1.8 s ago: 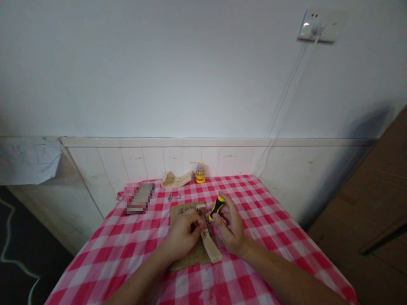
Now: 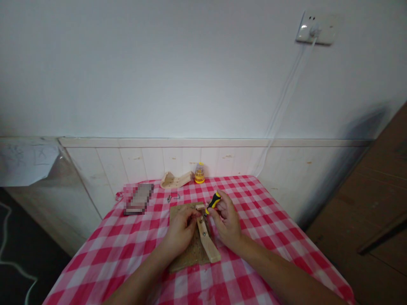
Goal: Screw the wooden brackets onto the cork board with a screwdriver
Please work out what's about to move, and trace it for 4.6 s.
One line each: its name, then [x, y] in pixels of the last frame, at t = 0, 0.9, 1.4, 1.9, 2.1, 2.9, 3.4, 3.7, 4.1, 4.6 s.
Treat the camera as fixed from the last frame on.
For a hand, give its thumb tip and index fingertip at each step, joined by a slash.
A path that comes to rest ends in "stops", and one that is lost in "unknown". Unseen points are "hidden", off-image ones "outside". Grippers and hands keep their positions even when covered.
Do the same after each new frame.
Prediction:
yellow and black screwdriver: [212, 203] [206, 208] [213, 206] [210, 211] [210, 211] [208, 214] [212, 203] [209, 205] stops
left hand: [194, 219]/[200, 217] [195, 219]/[201, 221] [195, 219]/[201, 219] [204, 227]/[204, 235] [203, 228]/[204, 235] [204, 227]/[204, 235] [194, 218]/[200, 217] [194, 219]/[201, 220] stops
right hand: [212, 207]/[216, 190] [206, 212]/[207, 195] [211, 212]/[215, 193] [211, 217]/[213, 195] [212, 217]/[213, 195] [207, 220]/[209, 199] [211, 208]/[216, 190] [208, 212]/[211, 193] [207, 212]/[209, 195] [209, 212]/[214, 194]

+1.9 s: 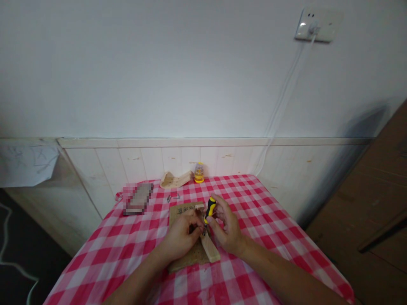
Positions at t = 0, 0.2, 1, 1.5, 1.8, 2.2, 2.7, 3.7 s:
yellow and black screwdriver: [209, 211] [209, 211] [207, 213] [211, 202] [208, 205] [207, 206] [209, 205] [209, 210]
left hand: [203, 226]/[203, 234] [203, 227]/[203, 235] [203, 226]/[203, 234] [193, 218]/[200, 216] [194, 218]/[200, 219] [194, 218]/[200, 220] [195, 219]/[199, 220] [202, 229]/[204, 235]
right hand: [210, 217]/[212, 195] [211, 217]/[211, 194] [206, 219]/[208, 198] [210, 207]/[215, 189] [207, 211]/[210, 192] [206, 212]/[208, 194] [208, 211]/[213, 194] [211, 216]/[213, 193]

